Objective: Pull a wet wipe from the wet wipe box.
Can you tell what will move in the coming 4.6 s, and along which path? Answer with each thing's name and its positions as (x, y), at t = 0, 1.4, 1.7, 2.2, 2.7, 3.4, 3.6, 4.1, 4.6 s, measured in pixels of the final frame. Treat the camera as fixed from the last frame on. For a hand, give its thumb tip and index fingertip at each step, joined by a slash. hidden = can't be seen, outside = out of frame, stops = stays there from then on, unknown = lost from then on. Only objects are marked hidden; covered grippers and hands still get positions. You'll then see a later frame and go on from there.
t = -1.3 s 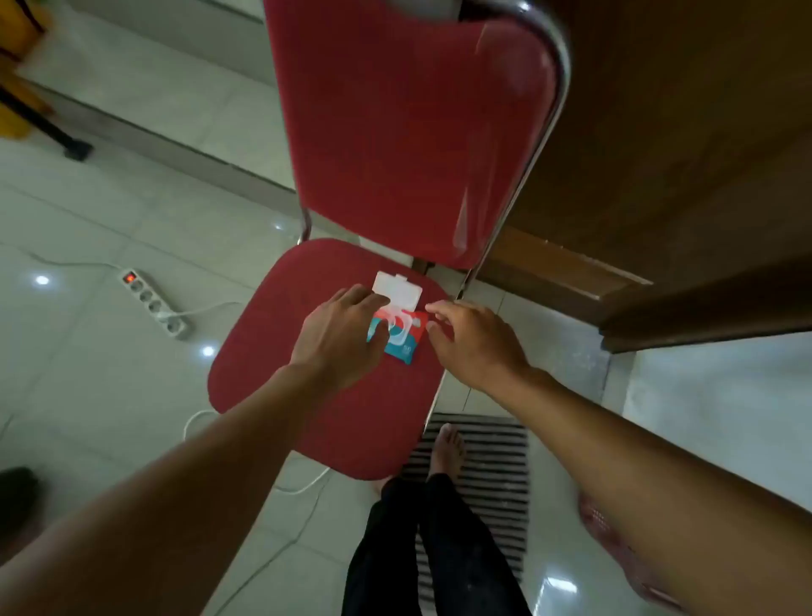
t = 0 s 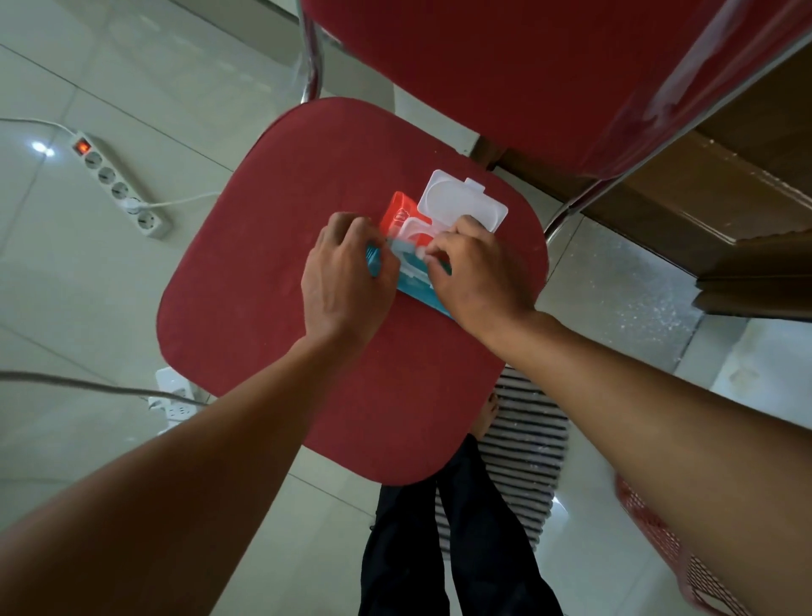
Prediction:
white wet wipe: hidden (431, 256) (430, 257) (431, 258) (435, 260) (437, 264) (446, 262) (466, 259) (477, 258)
left hand: (384, 249)/(379, 242) (412, 270)/(412, 222) (414, 272)/(416, 225) (416, 274)/(417, 225) (415, 274)/(416, 225) (426, 283)/(420, 228) (427, 285)/(420, 229) (427, 286)/(422, 227) (429, 284)/(425, 224)
right hand: (425, 247)/(431, 249) (449, 254)/(450, 258) (435, 252)/(437, 249) (444, 264)/(427, 242) (457, 254)/(454, 258) (447, 260)/(445, 258) (475, 267)/(474, 264) (487, 271)/(491, 265) (500, 266)/(503, 267)

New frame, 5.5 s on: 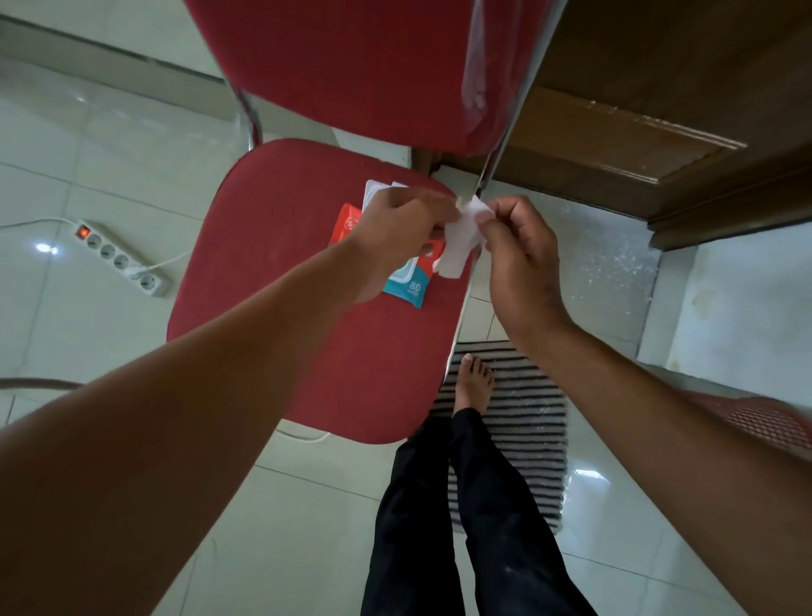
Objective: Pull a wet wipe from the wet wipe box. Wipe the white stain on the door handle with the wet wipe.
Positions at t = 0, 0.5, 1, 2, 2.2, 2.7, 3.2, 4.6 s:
white wet wipe: (463, 236) (607, 178) hidden hidden hidden hidden hidden hidden
left hand: (448, 213)/(458, 217) (614, 138)/(626, 128) unknown
right hand: (481, 212)/(474, 226) (670, 136)/(640, 164) unknown

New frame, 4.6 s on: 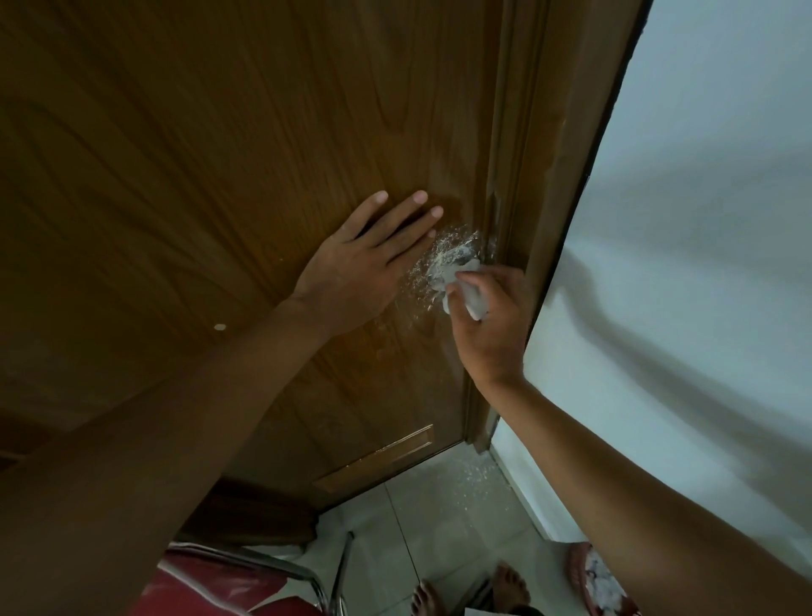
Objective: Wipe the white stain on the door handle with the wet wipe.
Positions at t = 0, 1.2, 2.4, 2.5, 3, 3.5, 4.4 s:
white wet wipe: (468, 292) (469, 283) (465, 293) (461, 295) (453, 290) (451, 287) (458, 291)
left hand: (407, 260)/(431, 215) (378, 260)/(401, 212) (378, 263)/(402, 212) (378, 261)/(403, 212) (408, 234)/(434, 195) stops
right hand: (450, 284)/(459, 274) (450, 272)/(468, 264) (448, 281)/(475, 273) (440, 297)/(458, 281) (454, 287)/(461, 268) (454, 263)/(468, 258) (465, 263)/(467, 275)

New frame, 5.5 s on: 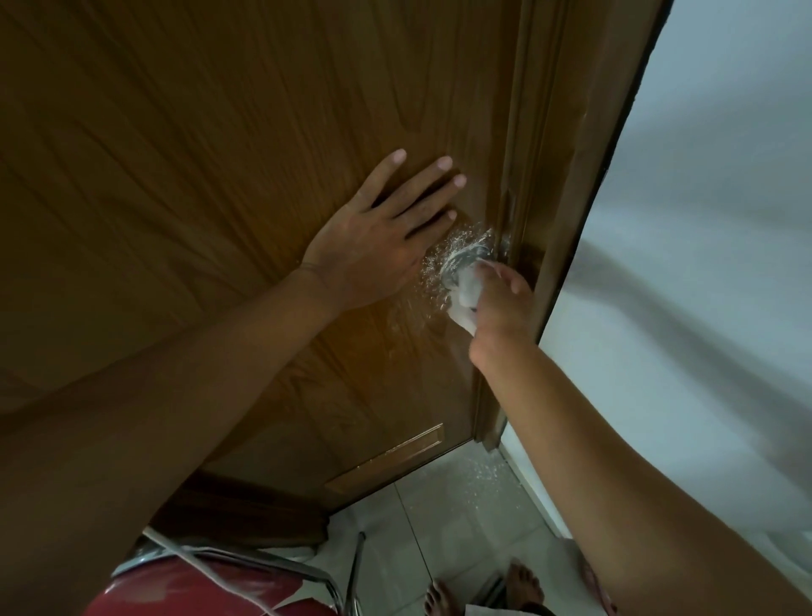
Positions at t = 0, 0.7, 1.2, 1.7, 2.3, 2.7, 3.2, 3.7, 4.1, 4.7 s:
white wet wipe: (467, 292) (469, 289) (491, 287) (469, 285) (473, 272) (474, 264) (468, 274) (471, 268) (475, 262) (460, 277)
right hand: (473, 267)/(480, 263) (455, 287)/(471, 259) (503, 285)/(509, 267) (451, 287)/(468, 270) (473, 254)/(485, 263) (478, 260)/(484, 255) (461, 270)/(467, 262) (466, 263)/(481, 256) (478, 265)/(474, 268) (467, 257)/(461, 266)

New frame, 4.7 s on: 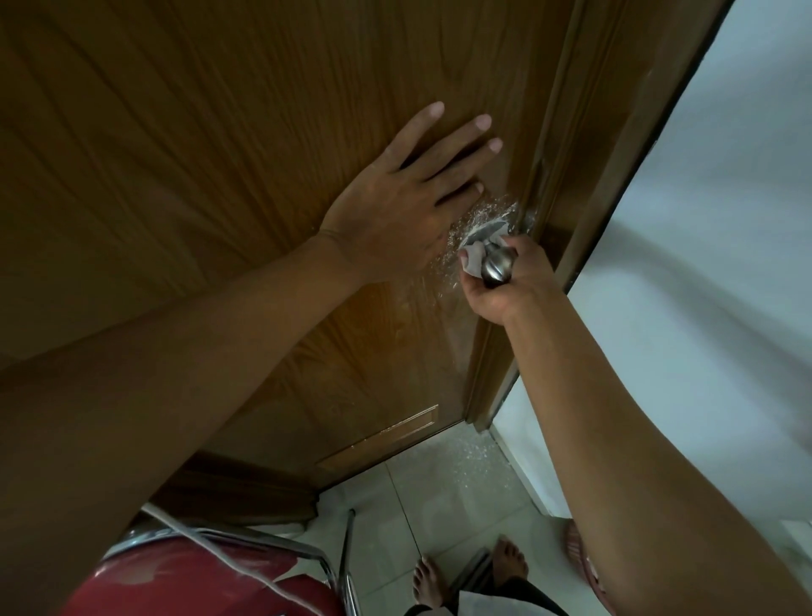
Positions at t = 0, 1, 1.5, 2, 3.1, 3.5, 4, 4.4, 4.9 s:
white wet wipe: (482, 253) (491, 249) (480, 235) (474, 243) (474, 244) (489, 230) (511, 205) (508, 211) (520, 229)
left hand: (458, 214)/(478, 169) (458, 212)/(475, 167) (456, 212)/(474, 167) (459, 209)/(474, 167) (454, 204)/(491, 142) stops
right hand: (492, 231)/(483, 241) (497, 236)/(493, 245) (469, 250)/(484, 248) (473, 246)/(474, 236) (464, 235)/(467, 230) (500, 219)/(499, 214) (511, 201)/(512, 191) (517, 217)/(518, 204) (512, 224)/(510, 232)

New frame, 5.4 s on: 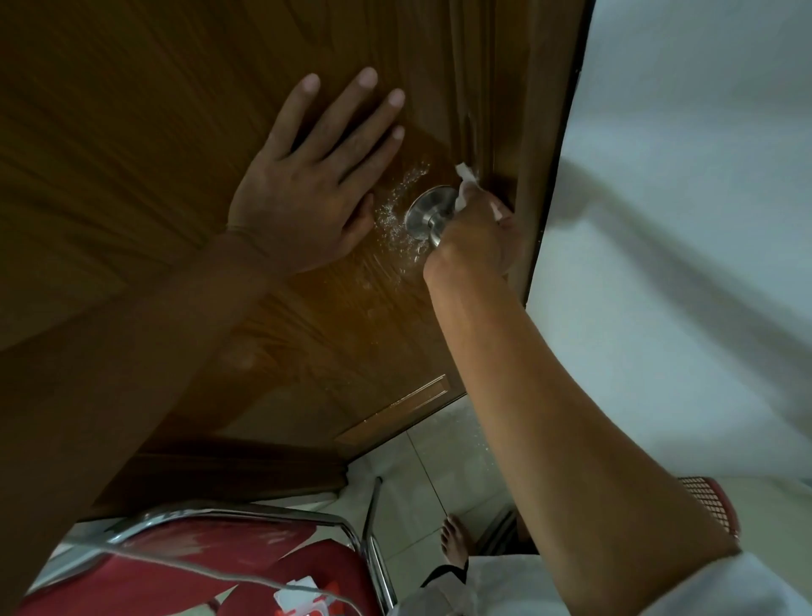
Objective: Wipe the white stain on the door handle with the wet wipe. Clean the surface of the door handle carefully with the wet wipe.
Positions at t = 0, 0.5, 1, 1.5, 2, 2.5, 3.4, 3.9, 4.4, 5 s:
white wet wipe: (471, 185) (466, 178) (467, 189) (454, 173) (405, 198) (400, 211) (375, 220) (375, 220) (372, 216) (366, 251)
left hand: (372, 179)/(391, 107) (373, 181)/(392, 108) (373, 180)/(393, 108) (375, 183)/(395, 109) (377, 184)/(395, 109) (375, 180)/(392, 108) (356, 209)/(360, 142) (336, 219)/(348, 160) (346, 232)/(353, 175) (338, 253)/(332, 218)
right hand: (461, 188)/(465, 188) (460, 176)/(471, 182) (460, 191)/(468, 192) (457, 177)/(460, 167) (402, 202)/(411, 187) (392, 211)/(401, 198) (379, 225)/(376, 207) (388, 217)/(379, 211) (391, 217)/(382, 206) (385, 247)/(376, 234)

